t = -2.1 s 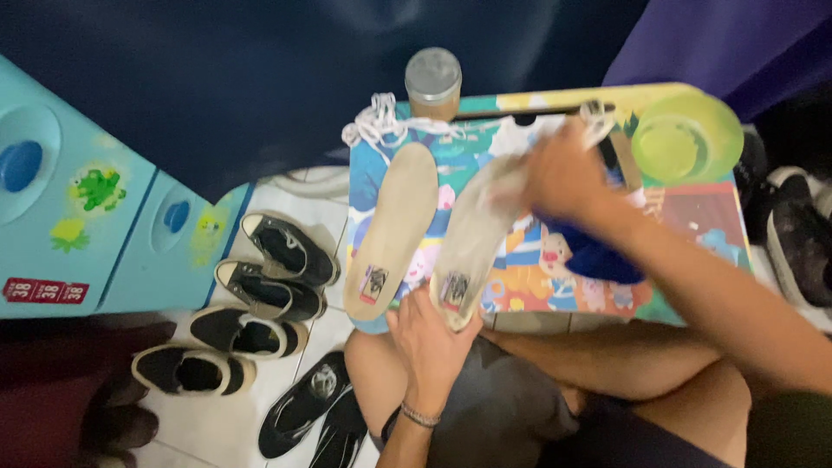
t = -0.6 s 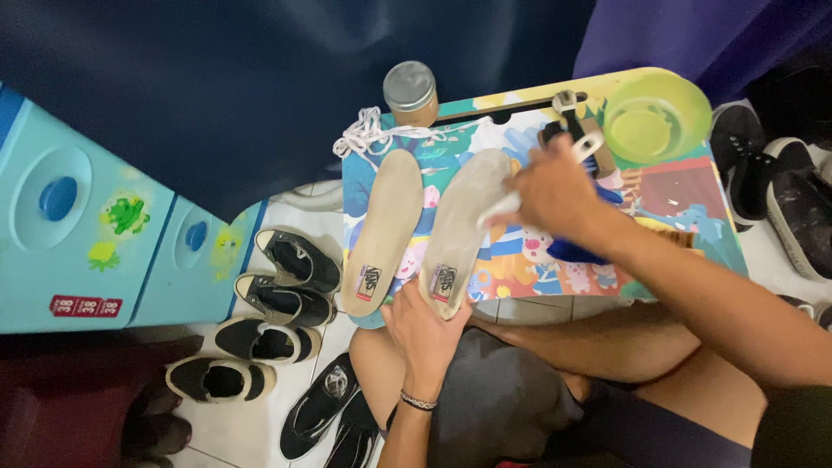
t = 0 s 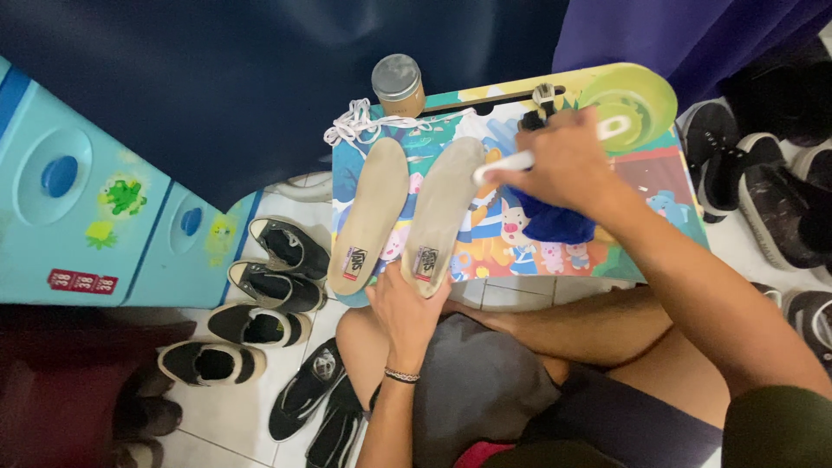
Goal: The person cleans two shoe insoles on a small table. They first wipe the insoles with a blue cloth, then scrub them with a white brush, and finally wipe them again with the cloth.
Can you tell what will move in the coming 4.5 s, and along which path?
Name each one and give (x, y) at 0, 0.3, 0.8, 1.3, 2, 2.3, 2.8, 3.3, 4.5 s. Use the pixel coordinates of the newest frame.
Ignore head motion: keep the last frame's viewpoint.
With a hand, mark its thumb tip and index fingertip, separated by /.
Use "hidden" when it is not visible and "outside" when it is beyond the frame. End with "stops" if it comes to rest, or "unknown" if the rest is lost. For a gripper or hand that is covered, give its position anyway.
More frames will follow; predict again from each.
white scrub brush: (551, 151) (693, 112) (688, 117) (688, 119) (675, 121) (672, 117) (477, 216) (462, 224) (471, 189)
beige Vans insole: (443, 214) (441, 214) (444, 216) (443, 216) (441, 204) (441, 203) (438, 198) (434, 191) (432, 199)
left hand: (448, 278)/(403, 266) (447, 277)/(404, 269) (453, 277)/(406, 267) (447, 291)/(404, 260) (444, 284)/(404, 250) stops
right hand: (487, 176)/(527, 154) (608, 107)/(661, 101) (613, 115)/(673, 98) (610, 115)/(677, 101) (627, 102)/(668, 107) (611, 107)/(665, 101) (439, 251)/(464, 223) (437, 253)/(459, 228) (446, 231)/(460, 206)

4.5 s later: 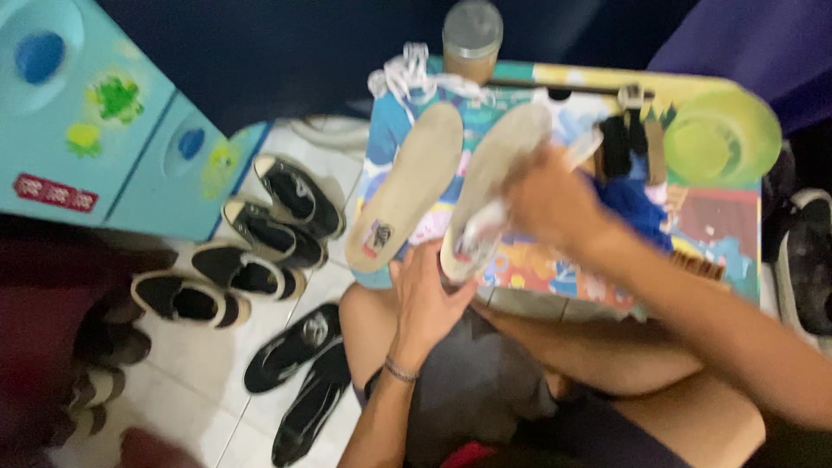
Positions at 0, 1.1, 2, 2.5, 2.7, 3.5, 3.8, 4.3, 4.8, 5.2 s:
white scrub brush: (533, 186) (531, 179) (556, 157) (537, 184) (532, 209) (533, 214) (533, 209) (580, 141) (535, 147) (500, 205)
right hand: (493, 227)/(513, 201) (474, 233)/(500, 197) (499, 206)/(519, 180) (485, 234)/(511, 206) (479, 258)/(506, 221) (497, 240)/(515, 207) (501, 235)/(520, 205) (520, 184)/(546, 150) (490, 194)/(511, 183) (468, 232)/(489, 210)

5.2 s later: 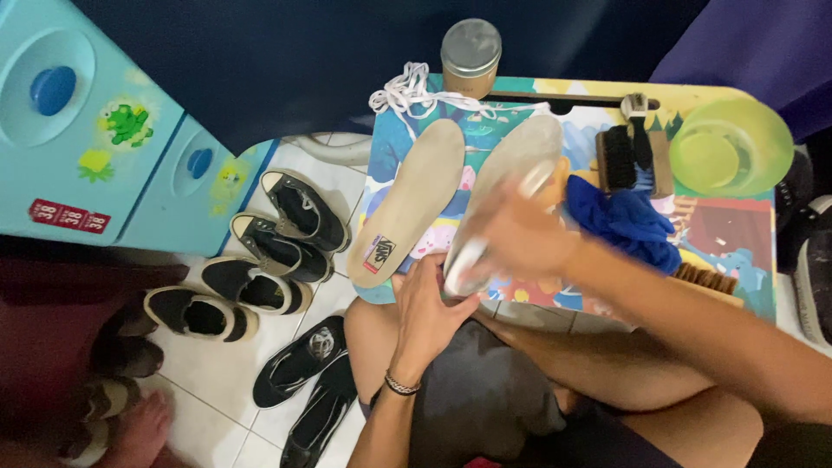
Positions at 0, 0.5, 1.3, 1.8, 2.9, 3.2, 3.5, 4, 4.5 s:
white scrub brush: (501, 225) (495, 224) (483, 232) (491, 230) (511, 210) (534, 152) (542, 144) (605, 141) (637, 316)
beige Vans insole: (497, 199) (495, 197) (498, 195) (496, 203) (495, 208) (493, 206) (497, 210) (488, 206) (515, 205)
left hand: (478, 300)/(450, 264) (479, 302)/(449, 266) (477, 301)/(447, 263) (479, 302)/(448, 265) (480, 305)/(448, 266) (482, 300)/(450, 262) (483, 301)/(451, 262) (494, 300)/(451, 264) (511, 294)/(519, 268)
right hand: (469, 253)/(490, 230) (460, 257)/(477, 226) (456, 279)/(475, 245) (462, 271)/(477, 238) (476, 262)/(490, 228) (496, 210)/(509, 188) (497, 195)/(511, 167) (541, 163)/(572, 139) (634, 318)/(625, 320)

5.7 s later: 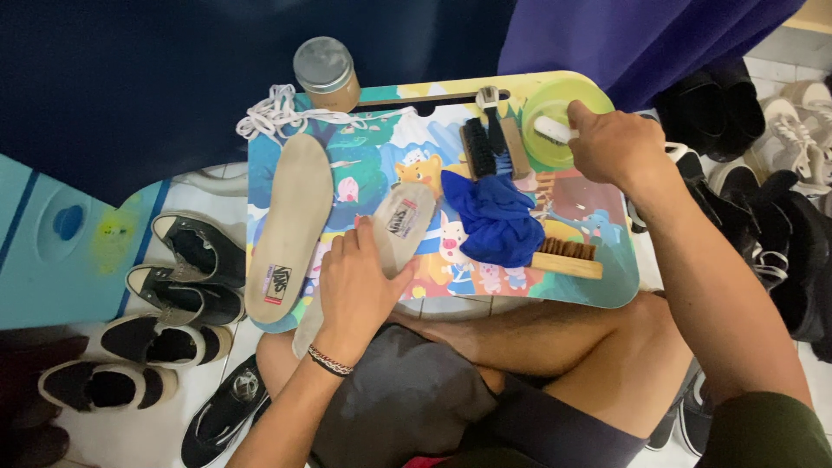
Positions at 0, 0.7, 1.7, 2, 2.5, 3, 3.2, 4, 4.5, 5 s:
white scrub brush: (611, 142) (633, 144) (423, 192) (432, 154) (431, 192) (418, 183) (420, 187) (429, 185) (423, 194) (425, 179)
left hand: (416, 269)/(365, 222) (391, 267)/(341, 230) (394, 266)/(344, 233) (395, 265)/(345, 232) (397, 264)/(347, 232) stops
right hand: (579, 143)/(578, 128) (599, 144)/(605, 126) (367, 219)/(396, 189) (377, 209)/(401, 182) (396, 204)/(414, 201) (365, 217)/(391, 190) (366, 210)/(394, 188) (371, 207)/(401, 183) (376, 214)/(395, 196) (360, 213)/(392, 189)

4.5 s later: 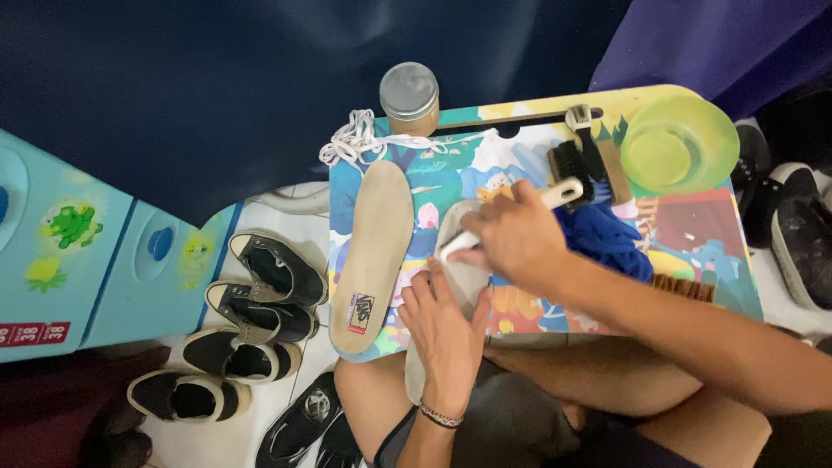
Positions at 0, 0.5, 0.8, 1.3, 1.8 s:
white scrub brush: (510, 221) (516, 207) (550, 176) (527, 186) (515, 218)
right hand: (461, 242)/(478, 222) (446, 242)/(478, 216) (475, 210)/(502, 189) (464, 224)/(495, 208) (463, 247)/(488, 222)

